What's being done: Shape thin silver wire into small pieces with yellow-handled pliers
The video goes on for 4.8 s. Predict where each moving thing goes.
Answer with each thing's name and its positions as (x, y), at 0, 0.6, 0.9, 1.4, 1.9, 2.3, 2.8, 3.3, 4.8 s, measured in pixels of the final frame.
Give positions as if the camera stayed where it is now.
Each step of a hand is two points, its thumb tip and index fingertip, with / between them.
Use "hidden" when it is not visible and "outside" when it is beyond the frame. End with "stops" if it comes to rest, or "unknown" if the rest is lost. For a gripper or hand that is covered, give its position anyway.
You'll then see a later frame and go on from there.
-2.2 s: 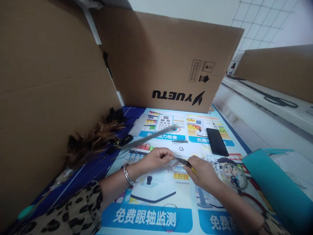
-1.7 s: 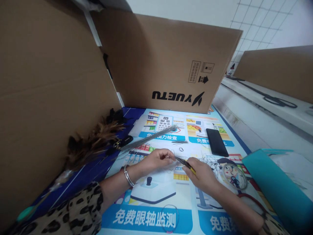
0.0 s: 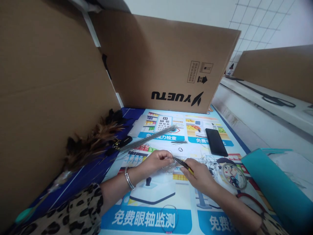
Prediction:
yellow-handled pliers: (184, 164) (184, 165) (185, 164) (184, 164) (184, 165) (184, 166) (184, 166) (185, 165) (184, 171)
thin silver wire piece: (171, 163) (170, 164) (170, 165) (170, 167) (170, 168) (170, 169) (170, 169) (170, 166) (165, 175)
left hand: (174, 161)/(172, 163) (173, 161)/(172, 164) (173, 161)/(171, 164) (172, 163)/(171, 166) (172, 164)/(172, 166) (171, 164)/(172, 167) (171, 165)/(172, 168) (172, 163)/(169, 166) (171, 172)/(170, 173)
right hand: (183, 168)/(185, 168) (184, 169)/(186, 167) (185, 169)/(187, 166) (186, 168)/(188, 166) (186, 169)/(189, 167) (185, 170)/(189, 167) (186, 170)/(189, 168) (185, 169)/(188, 170) (183, 177)/(186, 172)

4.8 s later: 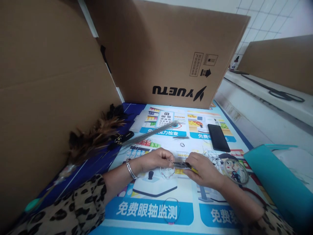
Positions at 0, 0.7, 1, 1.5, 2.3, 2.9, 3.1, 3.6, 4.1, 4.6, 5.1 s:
yellow-handled pliers: (186, 166) (185, 166) (186, 163) (187, 160) stops
thin silver wire piece: (168, 170) (168, 170) (170, 167) (173, 160) (172, 159) stops
left hand: (173, 166)/(173, 168) (172, 166)/(173, 167) (175, 162)/(174, 163) (175, 160)/(176, 156) (173, 150)/(174, 155) stops
right hand: (186, 171)/(188, 167) (186, 169)/(190, 167) (186, 167)/(188, 166) (186, 165)/(190, 165) stops

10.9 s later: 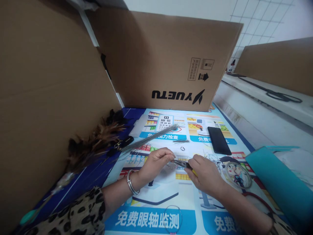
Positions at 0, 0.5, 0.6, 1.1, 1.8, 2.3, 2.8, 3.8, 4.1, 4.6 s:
yellow-handled pliers: (186, 165) (186, 165) (186, 165) (191, 161) (189, 161) (188, 161) (187, 163) (185, 164) (187, 163) (188, 160)
thin silver wire piece: (172, 164) (171, 164) (172, 165) (174, 164) (179, 167) (180, 171) (182, 175) (180, 176) (182, 174) (181, 173)
left hand: (174, 156)/(173, 160) (174, 155)/(174, 160) (173, 153)/(174, 158) (172, 150)/(173, 155) (177, 157)/(177, 161) (177, 164)/(179, 164) (177, 166)/(178, 167) stops

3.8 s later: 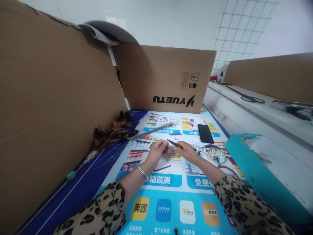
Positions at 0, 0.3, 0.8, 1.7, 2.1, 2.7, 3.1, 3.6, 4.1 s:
thin silver wire piece: (171, 151) (172, 149) (172, 149) (171, 150) (171, 149) (171, 150) (171, 150) (168, 141) (164, 139)
left hand: (168, 143)/(170, 145) (167, 142)/(169, 145) (167, 142)/(169, 144) (168, 143)/(170, 146) (168, 143)/(170, 145) (169, 142)/(170, 146) (169, 142)/(170, 146) (169, 131)/(170, 135) (165, 131)/(167, 135)

